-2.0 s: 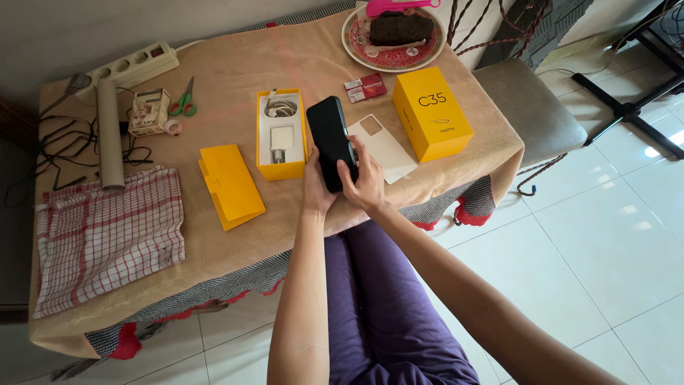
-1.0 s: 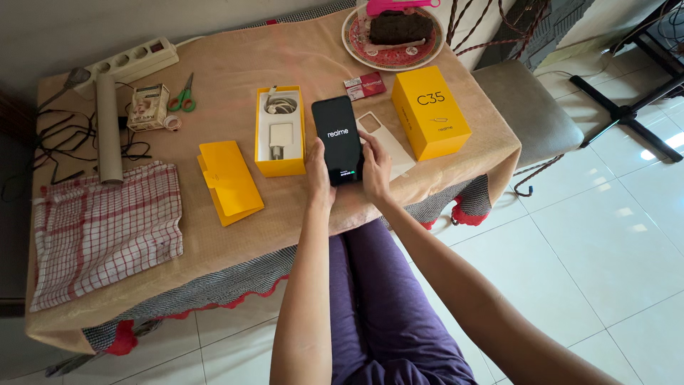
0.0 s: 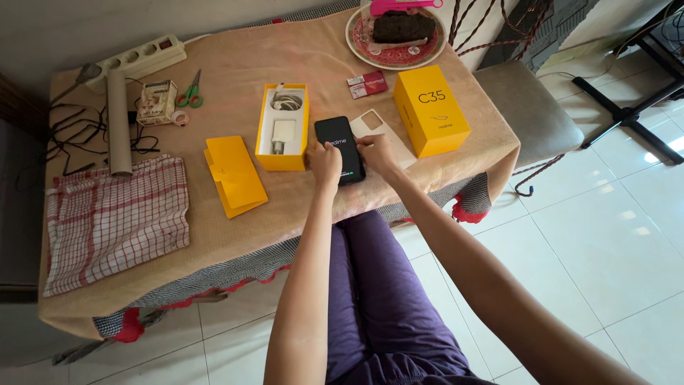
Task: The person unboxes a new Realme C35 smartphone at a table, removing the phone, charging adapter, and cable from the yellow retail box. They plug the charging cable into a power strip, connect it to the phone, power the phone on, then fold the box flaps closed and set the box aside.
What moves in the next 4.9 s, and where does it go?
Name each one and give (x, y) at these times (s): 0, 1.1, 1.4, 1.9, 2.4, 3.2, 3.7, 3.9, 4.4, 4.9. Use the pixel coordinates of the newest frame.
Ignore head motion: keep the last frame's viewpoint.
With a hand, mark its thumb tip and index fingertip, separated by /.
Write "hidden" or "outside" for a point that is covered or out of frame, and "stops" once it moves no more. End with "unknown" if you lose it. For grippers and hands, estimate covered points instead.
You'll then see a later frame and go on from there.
white charging adapter: (283, 134) (283, 134) (283, 134) (283, 134) (282, 132) (272, 120) (273, 94) (269, 83) (292, 105) (305, 115)
left hand: (327, 143)/(327, 145) (258, 123)/(242, 115) (271, 116)/(263, 121) (284, 127)/(249, 86) (274, 123)/(254, 93) (258, 106)/(265, 108) (272, 104)/(270, 107) (264, 96)/(267, 87) (282, 122)/(274, 102) (296, 133)/(288, 112)
right hand: (359, 145)/(356, 142) (304, 113)/(302, 106) (287, 127)/(282, 117) (285, 137)/(278, 124) (284, 134)/(282, 130) (281, 126)/(275, 121) (274, 107)/(269, 97) (273, 103)/(269, 81) (293, 117)/(291, 91) (309, 129)/(307, 102)

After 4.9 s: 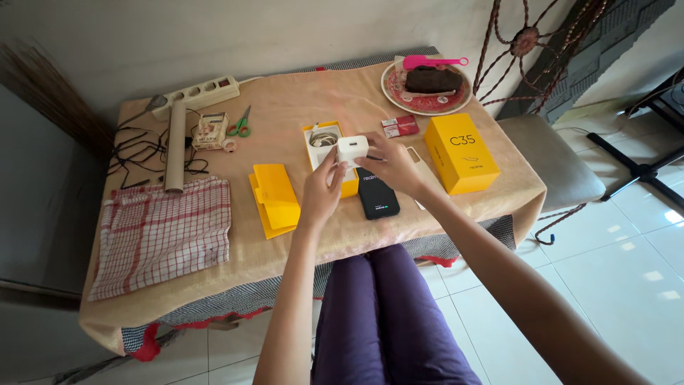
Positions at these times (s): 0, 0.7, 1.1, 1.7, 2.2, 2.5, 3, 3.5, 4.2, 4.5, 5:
white charging adapter: (352, 149) (358, 148) (351, 148) (349, 175) (339, 207) stops
white USB cable: (322, 139) (322, 139) (322, 139) (322, 139) (322, 139) (322, 139) (322, 139) (322, 137) (318, 125) (322, 114) (330, 110)
left hand: (345, 164)/(338, 146) (352, 162)/(346, 149) (335, 155)/(351, 154) (333, 177)/(346, 187) (322, 215)/(322, 215) (321, 213)/(319, 209) (306, 148)/(302, 143) (306, 140)/(308, 123) (305, 128)/(293, 107) (304, 110)/(298, 94) (313, 109)/(315, 110)
right hand: (357, 161)/(357, 138) (370, 148)/(361, 144) (373, 141)/(361, 130) (360, 178)/(356, 163) (351, 214)/(351, 194) (353, 215)/(352, 194) (348, 135)/(345, 129) (325, 140)/(327, 130) (327, 118)/(326, 112) (329, 100)/(328, 97) (348, 91)/(350, 87)

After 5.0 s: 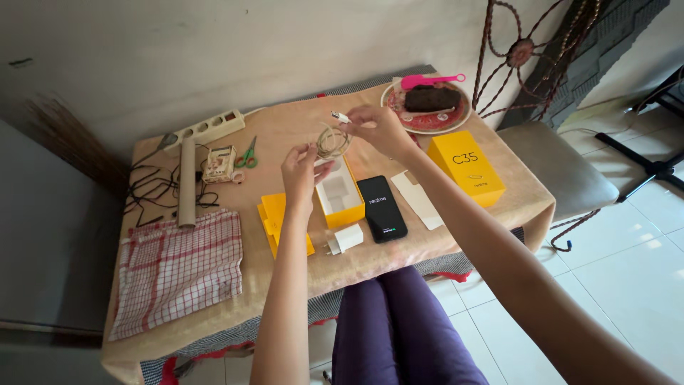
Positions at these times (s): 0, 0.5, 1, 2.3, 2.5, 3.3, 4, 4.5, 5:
white USB cable: (331, 141) (335, 147) (341, 165) (373, 187) (350, 160) (374, 127) (358, 96) (368, 127) (354, 128)
left hand: (313, 146)/(316, 146) (314, 142)/(320, 150) (337, 131)/(336, 129) (354, 116)/(353, 126) (350, 133)/(352, 138) (352, 127)/(349, 130) (311, 147)/(318, 153) (317, 139)/(324, 147) (345, 132)/(349, 136)
right hand: (345, 128)/(347, 123) (358, 90)/(351, 97) (352, 74)/(348, 77) (363, 92)/(367, 95) (386, 57)/(388, 71) (373, 101)/(371, 93) (409, 66)/(405, 77) (409, 121)/(409, 119) (358, 136)/(357, 111)

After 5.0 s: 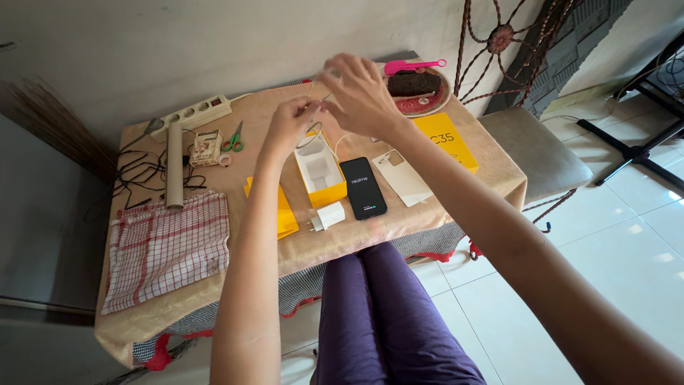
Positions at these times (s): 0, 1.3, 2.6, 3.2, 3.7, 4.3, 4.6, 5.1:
white charging adapter: (330, 215) (330, 215) (327, 217) (327, 184) (307, 164) (305, 165) (308, 166) (314, 163)
white USB cable: (326, 102) (348, 75) (339, 142) (347, 157) (349, 173) (350, 181) (351, 181) (356, 185)
left hand: (317, 105)/(322, 110) (282, 148)/(289, 155) (335, 215)/(320, 209) (327, 190)/(315, 172) (307, 172)/(295, 149) (306, 172)/(294, 153) (309, 175)/(299, 156) (316, 171)/(306, 152)
right hand: (327, 106)/(325, 81) (384, 57)/(388, 58) (389, 156)/(383, 154) (359, 125)/(354, 117) (330, 151)/(326, 140) (322, 149)/(326, 151) (323, 152)/(329, 150) (327, 151)/(333, 151)

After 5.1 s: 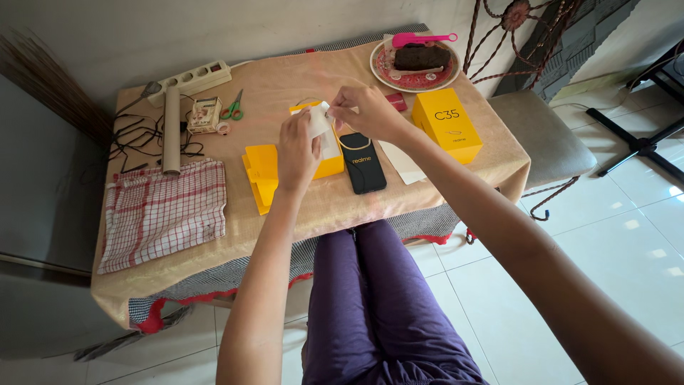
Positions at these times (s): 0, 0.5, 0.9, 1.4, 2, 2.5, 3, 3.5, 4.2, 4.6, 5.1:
white charging adapter: (317, 121) (322, 117) (322, 115) (315, 103) (296, 93) (241, 97) (250, 118) stops
white USB cable: (358, 148) (358, 148) (357, 147) (353, 136) (336, 82) (311, 49) (299, 80) (305, 87) (315, 80) stops
left hand: (320, 134)/(310, 114) (321, 132)/(314, 109) (322, 127)/(314, 108) (323, 108)/(309, 99) (299, 91)/(298, 96) (241, 94)/(239, 100) (252, 115)/(249, 127) (250, 116)/(247, 126) (334, 97)/(320, 89) (416, 113)/(412, 104) (445, 129)/(441, 122)
right hand: (331, 111)/(337, 112) (334, 108)/(340, 109) (336, 105)/(342, 106) (336, 87)/(338, 83) (332, 79)/(324, 86) (319, 56)/(323, 62) (299, 78)/(306, 87) (295, 83)/(305, 99) (375, 82)/(373, 71) (458, 109)/(458, 103) (457, 130)/(459, 124)

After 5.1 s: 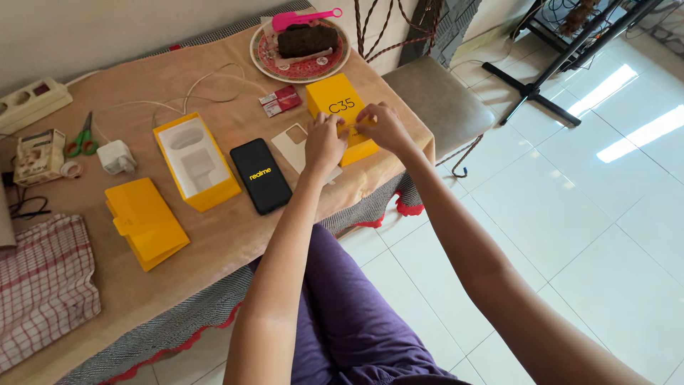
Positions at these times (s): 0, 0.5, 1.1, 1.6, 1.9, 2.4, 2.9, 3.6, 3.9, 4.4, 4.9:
yellow cardboard sleeve: (146, 222) (146, 222) (146, 222) (146, 222) (135, 214) (149, 198) (149, 202) (91, 180) (89, 182) (83, 176) (77, 174)
small metal SIM ejector pin: (351, 125) (345, 117) (215, 141) hidden hidden hidden hidden (112, 185) (98, 205) (73, 219) (63, 218)
left hand: (346, 131)/(340, 123) (340, 122)/(336, 122) (210, 144)/(217, 141) (122, 243)/(129, 247) (124, 246)/(134, 246) (160, 215)/(166, 213) (148, 225)/(154, 216) (64, 220)/(72, 204) (63, 217)/(79, 197) (50, 213)/(54, 188) (64, 218)/(54, 189)
right hand: (360, 128)/(361, 120) (348, 116)/(352, 113) (220, 141)/(217, 137) (128, 230)/(134, 226) (127, 248)/(126, 236) (139, 237)/(129, 224) (151, 209)/(146, 202) (122, 185)/(119, 179) (106, 201)/(99, 197) (85, 215)/(74, 212) (77, 209)/(65, 210)

